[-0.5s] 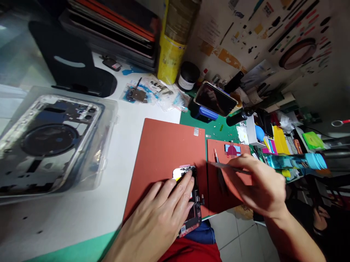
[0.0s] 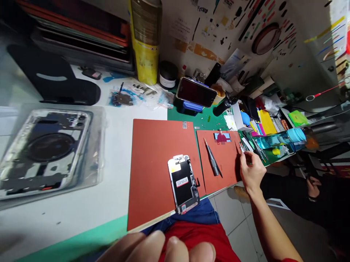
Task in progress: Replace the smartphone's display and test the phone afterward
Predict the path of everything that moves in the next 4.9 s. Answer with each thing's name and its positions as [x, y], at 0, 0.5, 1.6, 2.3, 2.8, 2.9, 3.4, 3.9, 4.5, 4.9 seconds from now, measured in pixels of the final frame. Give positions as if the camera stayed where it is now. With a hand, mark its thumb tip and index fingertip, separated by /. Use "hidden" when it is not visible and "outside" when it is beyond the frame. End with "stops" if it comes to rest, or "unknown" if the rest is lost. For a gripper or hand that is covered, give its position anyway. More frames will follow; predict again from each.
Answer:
replacement phone display: [183, 183] [183, 183] hidden hidden hidden hidden [137, 152] [164, 145] [165, 151] [168, 154]
phone body with battery: hidden outside outside outside hidden outside [167, 184] [167, 183] stops
right hand: [243, 153]/[243, 153] [215, 172]/[211, 164] [111, 198]/[114, 181] outside unknown

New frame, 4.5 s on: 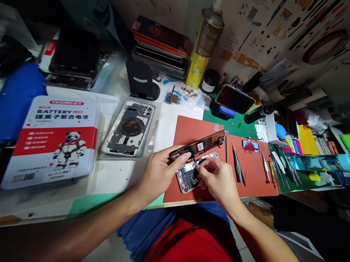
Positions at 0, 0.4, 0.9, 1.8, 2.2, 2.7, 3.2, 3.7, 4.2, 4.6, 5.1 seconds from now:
replacement phone display: [197, 146] [199, 149] [200, 153] [198, 160] stops
left hand: [192, 154]/[192, 147] [194, 157]/[194, 154] [193, 160]/[193, 159] [192, 165]/[197, 161] stops
right hand: [196, 164]/[199, 171] [208, 160]/[206, 162] [221, 155]/[223, 153] [211, 157]/[218, 157] [212, 157]/[217, 155] [212, 156]/[217, 155] [213, 157]/[217, 155] [213, 157]/[216, 154] [213, 157]/[216, 154] [212, 157]/[215, 153] [212, 156]/[217, 156]

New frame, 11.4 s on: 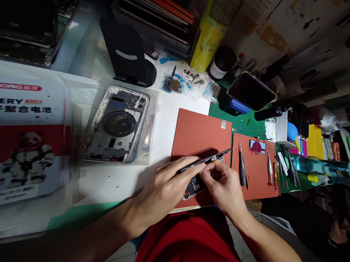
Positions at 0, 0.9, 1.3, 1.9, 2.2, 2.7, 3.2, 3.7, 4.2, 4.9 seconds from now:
replacement phone display: [203, 161] [205, 159] [204, 158] [204, 157] [203, 157] [204, 157] [204, 158] [204, 160] [213, 180] [208, 179]
phone body with battery: [202, 180] [202, 180] [202, 180] [202, 180] [202, 180] [202, 180] [202, 180] [202, 180] [210, 181] [205, 179]
left hand: [189, 170]/[205, 165] [191, 169]/[204, 164] [193, 168]/[205, 162] [193, 168]/[205, 161] [193, 167]/[205, 161] [193, 168]/[204, 161] [193, 167]/[204, 161] [191, 169]/[207, 163] [192, 192]/[213, 178] [199, 192]/[209, 169]
right hand: [201, 168]/[203, 177] [202, 170]/[205, 177] [207, 172]/[208, 180] [203, 166]/[205, 176] [203, 168]/[206, 177] [203, 167]/[207, 176] [203, 167]/[208, 176] [204, 169]/[208, 177] [219, 188]/[206, 203] [226, 192]/[215, 196]

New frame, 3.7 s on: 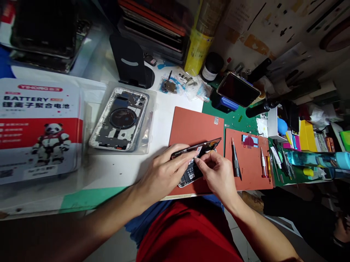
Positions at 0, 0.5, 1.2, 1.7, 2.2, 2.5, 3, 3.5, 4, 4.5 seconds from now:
replacement phone display: [196, 150] [205, 166] [201, 167] [204, 164] [205, 164] [204, 165] [204, 164] [203, 166] stops
phone body with battery: [196, 169] [203, 168] stops
left hand: [186, 158]/[199, 151] [187, 179]/[203, 161] [194, 180]/[201, 158] [205, 170]/[204, 149] [204, 169]/[206, 149] [203, 169]/[205, 149] stops
right hand: [197, 158]/[201, 166] [209, 171]/[199, 187] [218, 179]/[209, 184] [224, 174]/[225, 160] unknown

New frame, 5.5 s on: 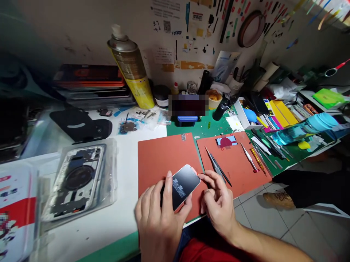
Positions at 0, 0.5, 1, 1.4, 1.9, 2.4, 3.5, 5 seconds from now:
replacement phone display: [178, 188] [178, 189] [176, 193] [180, 196] [166, 155] [166, 156] [169, 158] [163, 153]
phone body with battery: [179, 191] [179, 191] [177, 196] [180, 197] [166, 156] [166, 157] [169, 160] [163, 155]
clear printed screen film: [178, 188] [178, 189] [176, 193] [180, 196] [166, 155] [166, 156] [168, 156] [182, 153]
left hand: [186, 191]/[170, 173] [186, 191]/[170, 174] [171, 207]/[166, 185] [183, 208]/[165, 185] [151, 146]/[178, 145] [154, 146]/[184, 162] [156, 145]/[185, 160] [149, 143]/[180, 155]
right hand: [205, 190]/[204, 174] [205, 190]/[202, 175] [210, 191]/[206, 183] [191, 189]/[185, 186] [170, 139]/[164, 139] [180, 136]/[172, 126] [180, 136]/[173, 139] [197, 148]/[196, 152]

